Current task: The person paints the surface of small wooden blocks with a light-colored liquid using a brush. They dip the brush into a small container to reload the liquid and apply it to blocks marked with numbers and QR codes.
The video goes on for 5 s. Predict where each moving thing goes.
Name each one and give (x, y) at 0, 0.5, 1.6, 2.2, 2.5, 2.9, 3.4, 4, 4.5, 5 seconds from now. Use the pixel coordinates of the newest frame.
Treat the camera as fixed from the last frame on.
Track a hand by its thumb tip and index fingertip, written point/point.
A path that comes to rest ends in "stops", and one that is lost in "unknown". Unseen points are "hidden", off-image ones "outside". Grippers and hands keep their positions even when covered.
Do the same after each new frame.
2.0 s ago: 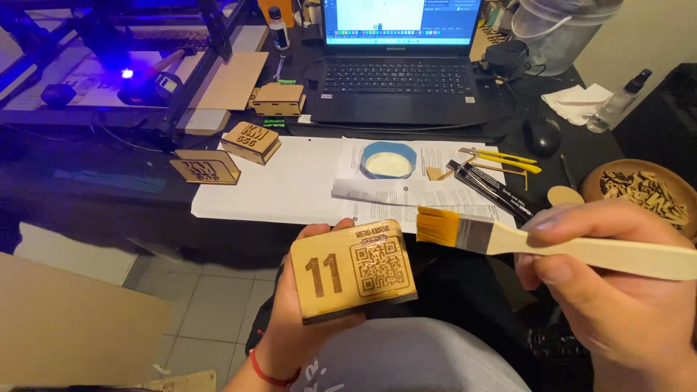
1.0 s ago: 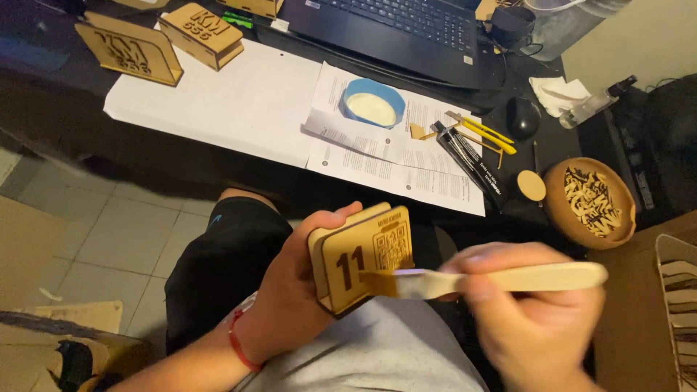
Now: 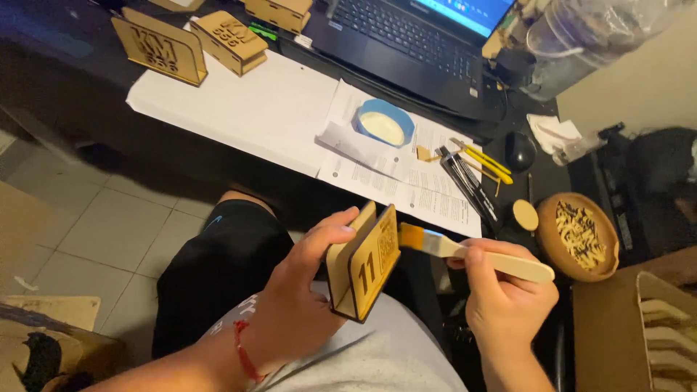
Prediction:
wooden holder marked 11 with QR code: (364, 261) (363, 260) (360, 264) (352, 268) (357, 277) (361, 262) (354, 266) (357, 246) (363, 243) (381, 259)
flat paintbrush with wooden handle: (475, 254) (477, 242) (483, 216) (554, 239) (552, 269) (555, 291) (550, 302) (564, 319) (576, 327) (563, 316)
left hand: (368, 291)/(349, 238) (366, 298)/(351, 239) (371, 301)/(340, 230) (358, 325)/(331, 225) (355, 340)/(332, 222) (361, 321)/(334, 215) (351, 331)/(333, 214) (362, 287)/(344, 191) (374, 293)/(362, 195) (370, 297)/(378, 205)
right hand: (472, 248)/(465, 250) (474, 238)/(469, 240) (482, 208)/(474, 215) (554, 228)/(554, 234) (563, 261)/(548, 262) (563, 287)/(558, 282) (549, 298)/(548, 284) (564, 314)/(561, 298) (588, 339)/(584, 321) (556, 325)/(525, 298)

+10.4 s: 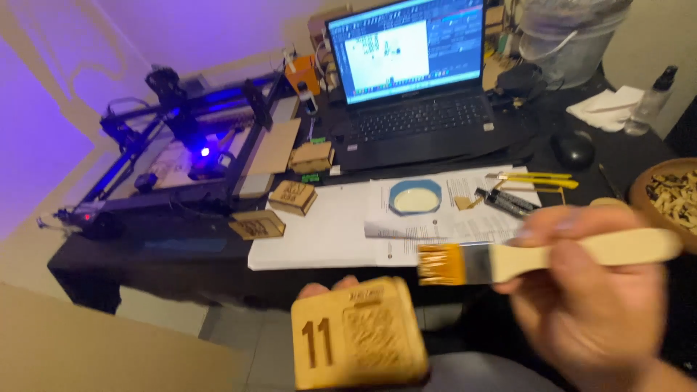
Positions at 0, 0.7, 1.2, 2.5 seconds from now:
wooden holder marked 11 with QR code: (357, 334) (365, 302) (361, 314) (368, 318)
flat paintbrush with wooden handle: (547, 256) (443, 336) (494, 267) (500, 257)
left hand: (304, 390)/(314, 295) (387, 357)/(323, 291) (386, 352)/(317, 301) (391, 337)/(329, 312)
right hand: (554, 248)/(565, 233) (437, 333)/(429, 314) (475, 263)/(477, 264) (493, 254)/(495, 255)

